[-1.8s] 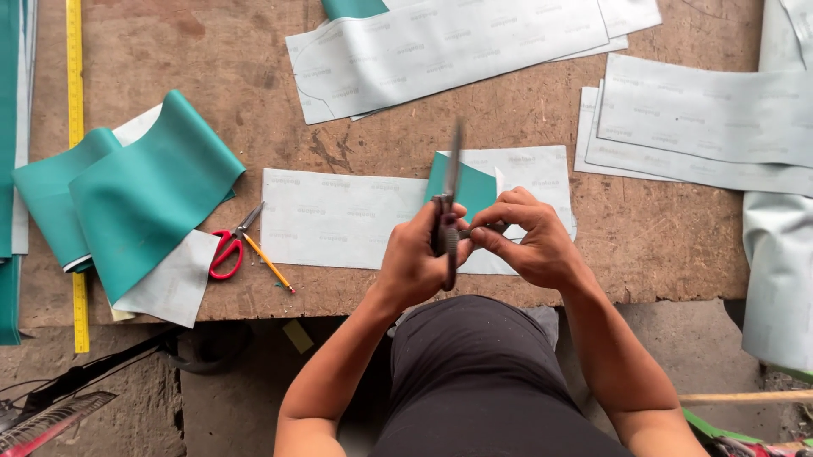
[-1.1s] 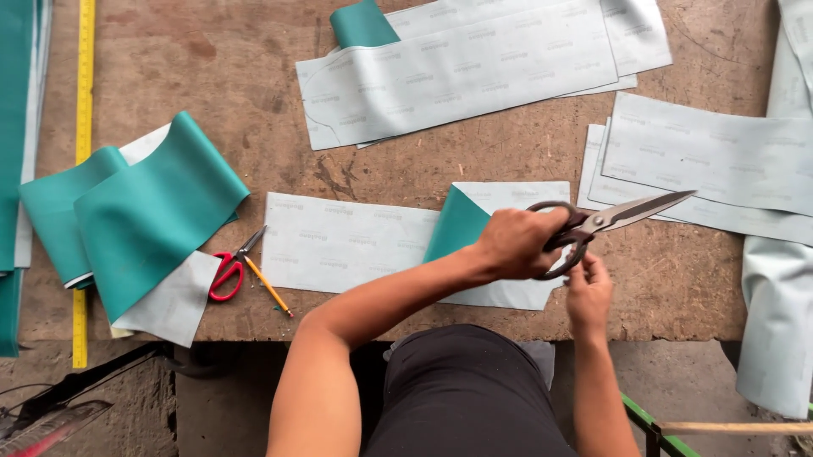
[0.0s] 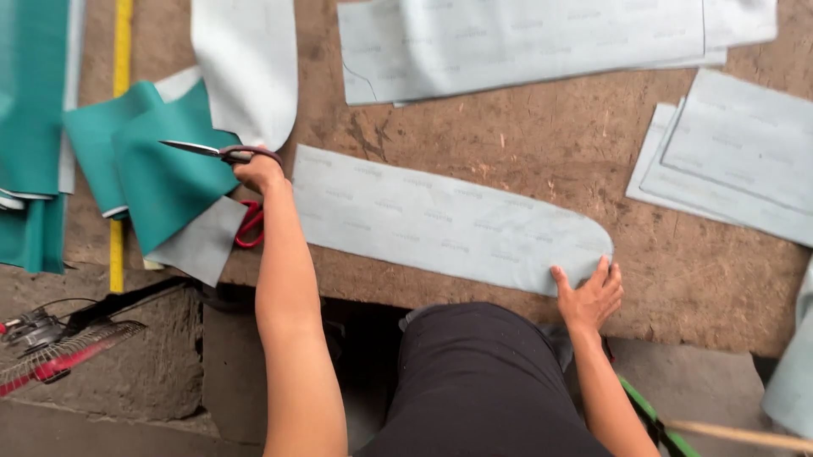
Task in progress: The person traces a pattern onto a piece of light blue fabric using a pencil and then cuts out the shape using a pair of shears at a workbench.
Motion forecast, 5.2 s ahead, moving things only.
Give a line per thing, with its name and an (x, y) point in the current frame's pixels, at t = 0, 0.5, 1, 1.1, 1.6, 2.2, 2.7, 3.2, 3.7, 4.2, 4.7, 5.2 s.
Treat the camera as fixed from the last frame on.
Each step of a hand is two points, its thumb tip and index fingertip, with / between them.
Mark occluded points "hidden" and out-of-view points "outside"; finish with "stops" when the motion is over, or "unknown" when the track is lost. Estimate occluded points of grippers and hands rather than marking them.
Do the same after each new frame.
large dark-handled shears: (226, 154) (326, 191) (426, 247) (449, 259) (454, 96) outside (121, 203) (94, 107) outside outside (239, 136) (200, 162)
light blue and teal fabric strip with rounded end: (445, 225) (443, 225) (444, 230) (424, 231) (403, 227) (136, 15) (195, 84) (204, 64) (209, 31) outside (214, 17) (225, 46)
left hand: (259, 149)/(250, 154) (357, 197)/(347, 199) (448, 267)/(438, 255) (467, 279)/(455, 258) (461, 130)/(457, 122) outside (160, 197)/(153, 205) (145, 124)/(134, 122) outside outside (228, 162)/(226, 150) (224, 175)/(209, 180)
right hand: (556, 267)/(605, 256) (578, 259)/(610, 260) (590, 250)/(598, 247) (561, 269)/(564, 263) (589, 272)/(596, 255) (579, 295)/(578, 296) (576, 278)/(579, 280) (576, 277)/(580, 278) (581, 270)/(586, 275) (567, 266)/(567, 266) (571, 276)/(572, 279) (574, 279)/(572, 282)

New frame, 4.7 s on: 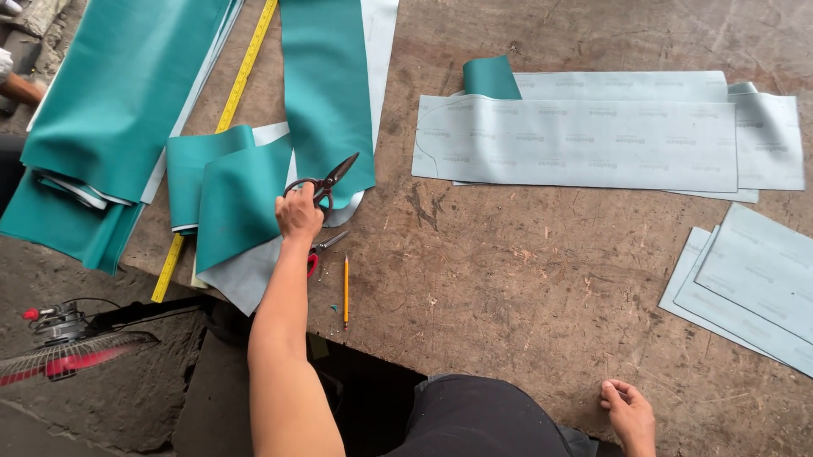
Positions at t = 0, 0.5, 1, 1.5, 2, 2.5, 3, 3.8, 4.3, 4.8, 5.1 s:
large dark-handled shears: (324, 187) (285, 202) (311, 193) (354, 166) (331, 133) (269, 71) (626, 418) (320, 188) (311, 129) (389, 294) (438, 366)
light blue and teal fabric strip with rounded end: (381, 57) (381, 57) (381, 57) (381, 57) (381, 57) (381, 57) (381, 57) (360, 103) (390, 94) (436, 199) (463, 272)
light blue and teal fabric strip with rounded end: (327, 89) (327, 114) (327, 107) (327, 69) (329, 62) (319, 53) (423, 368) (598, 382) (613, 397) (608, 389) (612, 381)
left hand: (307, 206)/(310, 196) (301, 216)/(286, 218) (326, 207)/(304, 207) (349, 175)/(338, 172) (338, 152)/(333, 143) (301, 91)/(284, 84) outside/(576, 426) (330, 207)/(313, 205) (328, 148)/(334, 146) (413, 286)/(410, 290) (465, 363)/(461, 370)
right hand: (606, 382)/(605, 385) (608, 386)/(605, 388) (609, 384)/(605, 391) (610, 383)/(606, 389) (608, 381)/(605, 390) (603, 374)/(603, 378) (556, 369)/(645, 327) (686, 448)/(698, 454) outside outside outside

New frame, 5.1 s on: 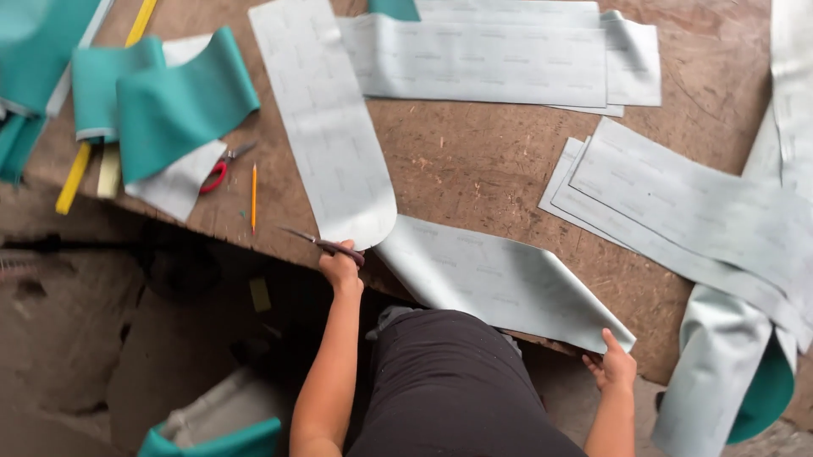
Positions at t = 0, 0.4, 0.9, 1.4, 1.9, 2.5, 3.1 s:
large dark-handled shears: (325, 245) (330, 259) (375, 239) (376, 225) (513, 254) (334, 227) (336, 217)
light blue and teal fabric strip with rounded end: (323, 124) (331, 151) (327, 132) (342, 132) (450, 172) (450, 183) (511, 219)
light blue and teal fabric strip with rounded end: (502, 279) (505, 273) (505, 270) (513, 273) (552, 304) (582, 304) (582, 304)
left hand: (353, 243)/(348, 249) (341, 271)/(331, 267) (369, 242)/(366, 241) (372, 233)/(366, 230) (522, 269)/(515, 254) (356, 235)/(337, 236) (345, 236)/(330, 232)
right hand: (605, 330)/(606, 339) (613, 313)/(621, 321) (611, 313)/(616, 317) (620, 316)/(634, 307) (632, 346)/(671, 339) (500, 262)/(515, 246) (571, 307)/(619, 313)

